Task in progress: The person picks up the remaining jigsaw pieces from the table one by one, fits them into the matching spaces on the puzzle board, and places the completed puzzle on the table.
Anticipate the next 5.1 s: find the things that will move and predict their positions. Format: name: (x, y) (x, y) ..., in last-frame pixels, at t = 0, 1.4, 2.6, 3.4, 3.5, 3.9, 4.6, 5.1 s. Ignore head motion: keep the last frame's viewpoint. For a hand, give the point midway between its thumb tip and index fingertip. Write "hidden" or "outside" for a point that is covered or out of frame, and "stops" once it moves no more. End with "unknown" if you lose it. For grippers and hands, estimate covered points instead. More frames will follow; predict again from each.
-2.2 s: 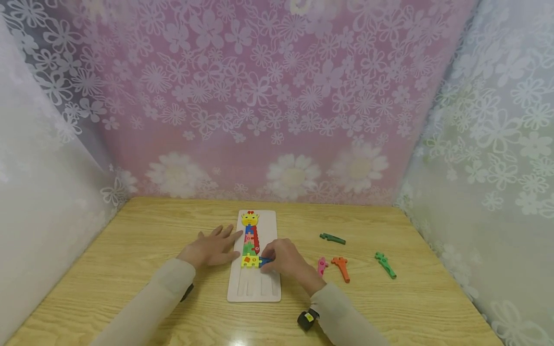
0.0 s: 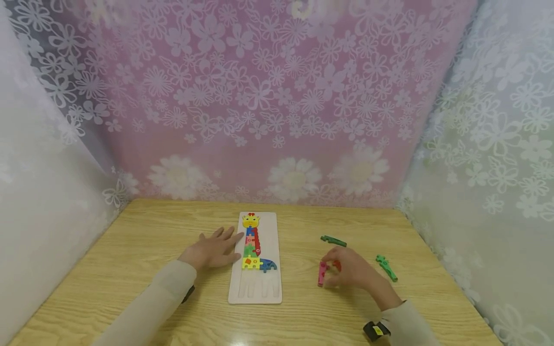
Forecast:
pink giraffe leg puzzle piece: (322, 273) (317, 273) (312, 269) (286, 262) (283, 263) (274, 265) (267, 267) (263, 270)
right hand: (327, 272) (317, 274) (314, 269) (287, 265) (284, 265) (274, 266) (267, 268) (264, 271)

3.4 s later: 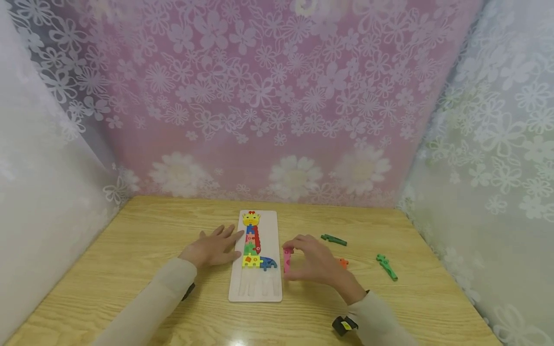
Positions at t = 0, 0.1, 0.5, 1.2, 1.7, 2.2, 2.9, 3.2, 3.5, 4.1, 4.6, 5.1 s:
pink giraffe leg puzzle piece: (287, 260) (284, 262) (274, 263) (267, 265) (264, 268) (257, 269) (250, 272) (247, 274) (246, 276) stops
right hand: (288, 263) (285, 263) (275, 264) (268, 266) (265, 270) (258, 270) (250, 274) (248, 277) (246, 280) stops

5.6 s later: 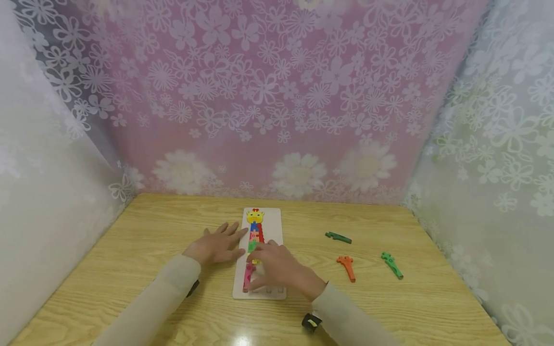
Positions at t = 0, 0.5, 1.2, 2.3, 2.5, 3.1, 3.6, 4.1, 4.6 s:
light green giraffe leg puzzle piece: (392, 265) (392, 265) (392, 265) (392, 265) (392, 265) (388, 265) (383, 264) (355, 252) (328, 250)
right hand: (254, 275) (284, 263) (349, 259) (396, 267) (393, 267) (384, 269) (380, 266) (354, 254) (328, 249)

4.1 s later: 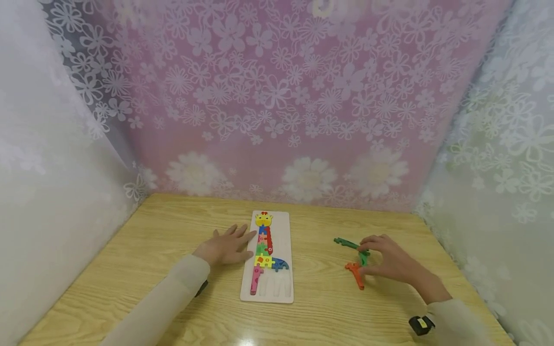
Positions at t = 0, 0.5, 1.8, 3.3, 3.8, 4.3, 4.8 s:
light green giraffe leg puzzle piece: (364, 259) (337, 255) (320, 259) (304, 261) (289, 265) (278, 269) (274, 270)
right hand: (363, 260) (336, 254) (320, 259) (303, 262) (288, 267) (276, 271) (273, 272)

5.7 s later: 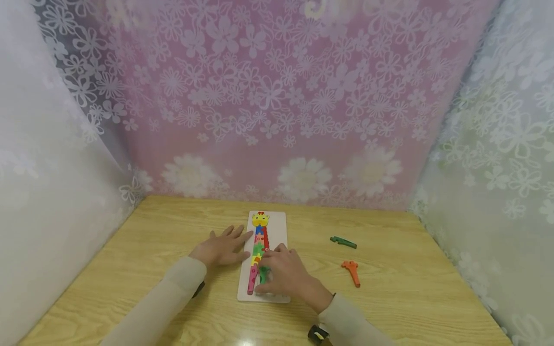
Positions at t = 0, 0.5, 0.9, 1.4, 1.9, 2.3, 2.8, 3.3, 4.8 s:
orange giraffe leg puzzle piece: (353, 272) (353, 272) (353, 272) (353, 272) (353, 272) (353, 272) (353, 272) (353, 272) (335, 266)
right hand: (261, 279) (258, 281) (259, 283) (262, 282) (266, 280) (276, 274) (321, 268) (351, 275) (342, 269)

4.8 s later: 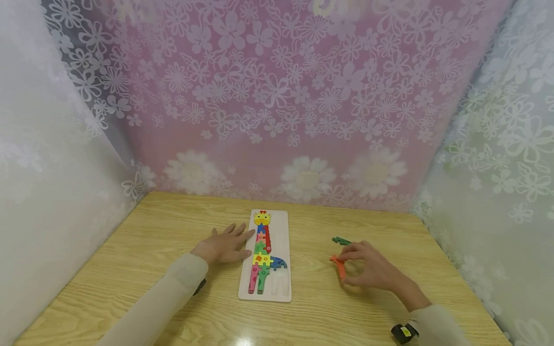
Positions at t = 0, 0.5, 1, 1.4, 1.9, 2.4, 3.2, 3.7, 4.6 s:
orange giraffe leg puzzle piece: (340, 268) (324, 263) (307, 264) (297, 268) (287, 274) (285, 275) (282, 275) stops
right hand: (344, 270) (327, 266) (312, 267) (302, 270) (290, 276) (289, 278) (286, 278) stops

